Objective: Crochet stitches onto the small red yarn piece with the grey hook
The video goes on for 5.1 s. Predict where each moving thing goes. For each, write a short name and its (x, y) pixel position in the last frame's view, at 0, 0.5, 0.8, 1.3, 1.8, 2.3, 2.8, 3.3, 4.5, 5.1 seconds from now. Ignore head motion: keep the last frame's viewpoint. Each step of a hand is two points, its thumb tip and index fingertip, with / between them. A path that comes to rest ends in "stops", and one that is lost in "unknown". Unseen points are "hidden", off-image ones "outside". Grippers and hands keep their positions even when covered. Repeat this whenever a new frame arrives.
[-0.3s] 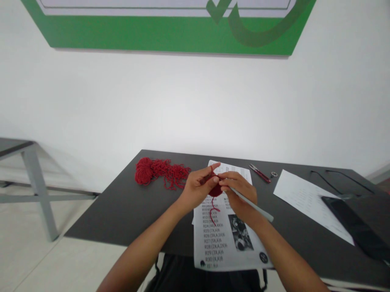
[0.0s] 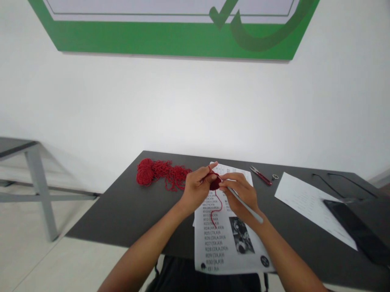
grey crochet hook: (240, 201) (236, 202) (244, 196) (250, 189) (246, 188) (241, 203) (245, 194) (246, 195) (241, 183) (237, 176)
left hand: (214, 175)/(219, 167) (211, 172)/(216, 168) (212, 173)/(215, 167) (215, 175)/(219, 170) (222, 183)/(223, 169) (221, 176)/(222, 170) (213, 177)/(215, 170) (209, 174)/(213, 174) (223, 181)/(219, 179) (221, 180)/(219, 183)
right hand: (221, 186)/(218, 187) (219, 188)/(216, 188) (227, 183)/(220, 183) (235, 178)/(229, 183) (225, 181)/(220, 182) (224, 183)/(217, 180) (227, 186)/(225, 188) (231, 189)/(226, 189) (229, 179)/(225, 179) (222, 176)/(223, 175)

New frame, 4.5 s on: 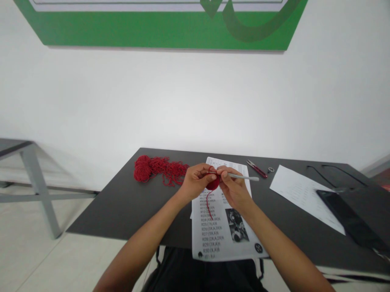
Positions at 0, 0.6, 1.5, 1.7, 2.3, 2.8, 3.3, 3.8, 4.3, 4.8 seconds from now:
small red crochet piece: (213, 181) (215, 181) (198, 167) (202, 170) (215, 179) (215, 180) (210, 172) (210, 173) (213, 178) (211, 177)
grey crochet hook: (235, 176) (232, 170) (206, 155) (214, 158) (231, 169) (230, 169) (239, 166) (219, 171) hidden hidden
purple stitch marker: hidden hidden hidden (212, 173) (225, 166) (223, 166) (229, 164) (223, 165) (216, 170) (216, 171)
left hand: (217, 175)/(214, 173) (216, 174)/(215, 177) (196, 158)/(194, 165) (201, 161)/(200, 167) (219, 178)/(215, 180) (218, 178)/(217, 172) (209, 167)/(211, 166) (208, 167)/(208, 165) (214, 170)/(213, 169) (209, 169)/(206, 161)
right hand: (223, 172)/(220, 173) (217, 170)/(219, 169) (206, 187)/(205, 188) (214, 174)/(217, 176) (225, 166)/(228, 168) (224, 164)/(227, 168) (227, 164)/(227, 168) (222, 167)/(225, 169) (218, 172)/(215, 174) (219, 176)/(215, 175)

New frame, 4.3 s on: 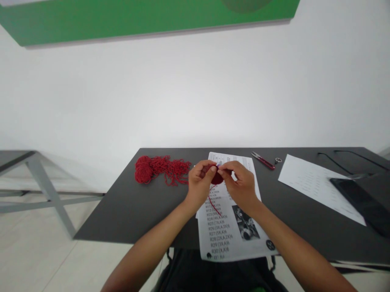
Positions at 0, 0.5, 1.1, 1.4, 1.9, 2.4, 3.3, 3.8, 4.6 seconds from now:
left hand: (217, 167)/(215, 166) (211, 166)/(207, 158) (216, 167)/(212, 167) (214, 169)/(211, 167) (213, 169)/(211, 169) (213, 167)/(211, 169) (214, 168)/(211, 170) (214, 168)/(212, 170) (218, 172)/(216, 173)
right hand: (221, 169)/(218, 171) (223, 173)/(218, 173) (225, 174)/(219, 175) (226, 174)/(222, 175) (227, 174)/(222, 176) (225, 176)/(219, 176) (224, 176)/(215, 176) (226, 176)/(216, 175) (223, 172)/(219, 175)

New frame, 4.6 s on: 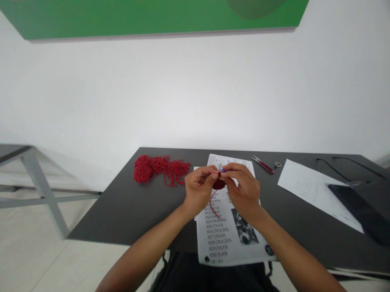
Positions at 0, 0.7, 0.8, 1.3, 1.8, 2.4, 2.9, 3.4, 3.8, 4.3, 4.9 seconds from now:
small red crochet piece: (219, 182) (222, 181) (222, 181) (222, 181) (200, 161) (208, 167) (208, 168) (212, 172) (213, 173) stops
grey crochet hook: (220, 166) (220, 166) (220, 166) (220, 166) (215, 176) (230, 173) (228, 179) (242, 188) stops
purple stitch marker: (223, 171) (226, 174) (227, 174) (229, 172) (201, 152) (211, 159) (211, 160) (217, 163) (218, 163) stops
left hand: (220, 174)/(218, 175) (221, 179)/(221, 181) (221, 179)/(222, 181) (223, 176)/(219, 167) (199, 155)/(195, 152) (207, 160)/(204, 158) (207, 161)/(205, 160) (213, 164)/(211, 163) (214, 165)/(212, 163) (214, 164)/(213, 164) (217, 165)/(214, 163)
right hand: (225, 174)/(221, 177) (224, 175)/(224, 171) (225, 176)/(226, 172) (223, 172)/(228, 171) (218, 173)/(213, 172) (227, 162)/(227, 161) (226, 173)/(222, 159) (229, 171)/(219, 173) (226, 172)/(216, 174) (226, 172)/(216, 174) (225, 171)/(218, 169)

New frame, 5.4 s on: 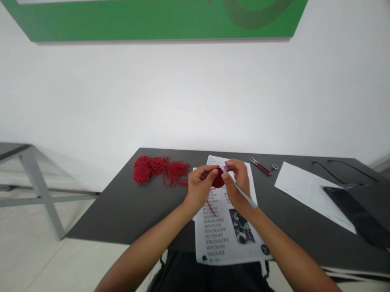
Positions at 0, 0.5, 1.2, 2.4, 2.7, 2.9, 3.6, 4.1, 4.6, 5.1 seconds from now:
small red crochet piece: (218, 178) (227, 175) (217, 181) (217, 181) (217, 180) (217, 180) (213, 175) (216, 176) (219, 181) (213, 177)
grey crochet hook: (238, 187) (247, 182) (236, 194) (254, 175) (254, 179) (253, 184) (233, 202) (235, 209) (252, 193) (240, 197)
left hand: (220, 170)/(219, 169) (211, 164)/(214, 182) (219, 174)/(217, 156) (218, 175)/(214, 154) (219, 175)/(214, 153) (219, 174)/(214, 154) (218, 175)/(212, 154) (219, 175)/(215, 158) (217, 177)/(215, 157) (215, 175)/(210, 156)
right hand: (222, 173)/(226, 165) (234, 165)/(232, 163) (221, 183)/(223, 178) (234, 171)/(230, 172) (230, 175)/(228, 174) (227, 177)/(226, 177) (219, 184)/(215, 179) (220, 181)/(215, 180) (227, 184)/(222, 179) (221, 181)/(221, 183)

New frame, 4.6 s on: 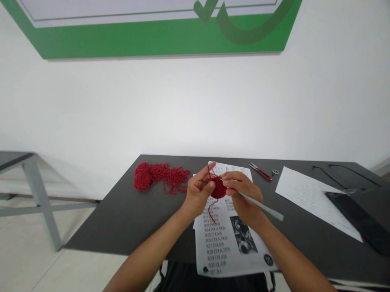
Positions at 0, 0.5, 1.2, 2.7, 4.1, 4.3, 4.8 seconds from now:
small red crochet piece: (218, 188) (213, 184) (212, 184) (209, 179) (214, 183) (217, 186) (214, 188)
grey crochet hook: (251, 200) (240, 204) (235, 212) (228, 214) (245, 179) (243, 186) (243, 196)
left hand: (216, 184)/(214, 164) (215, 182)/(209, 163) (214, 181)/(209, 163) (207, 173)/(212, 166) (215, 177)/(215, 168) (218, 181)/(218, 169) (216, 178)/(216, 170)
right hand: (227, 191)/(221, 186) (220, 187)/(221, 190) (221, 190)/(215, 191) (217, 190)/(213, 191) (228, 175)/(220, 178) (222, 180)/(216, 180) (222, 184)/(217, 184)

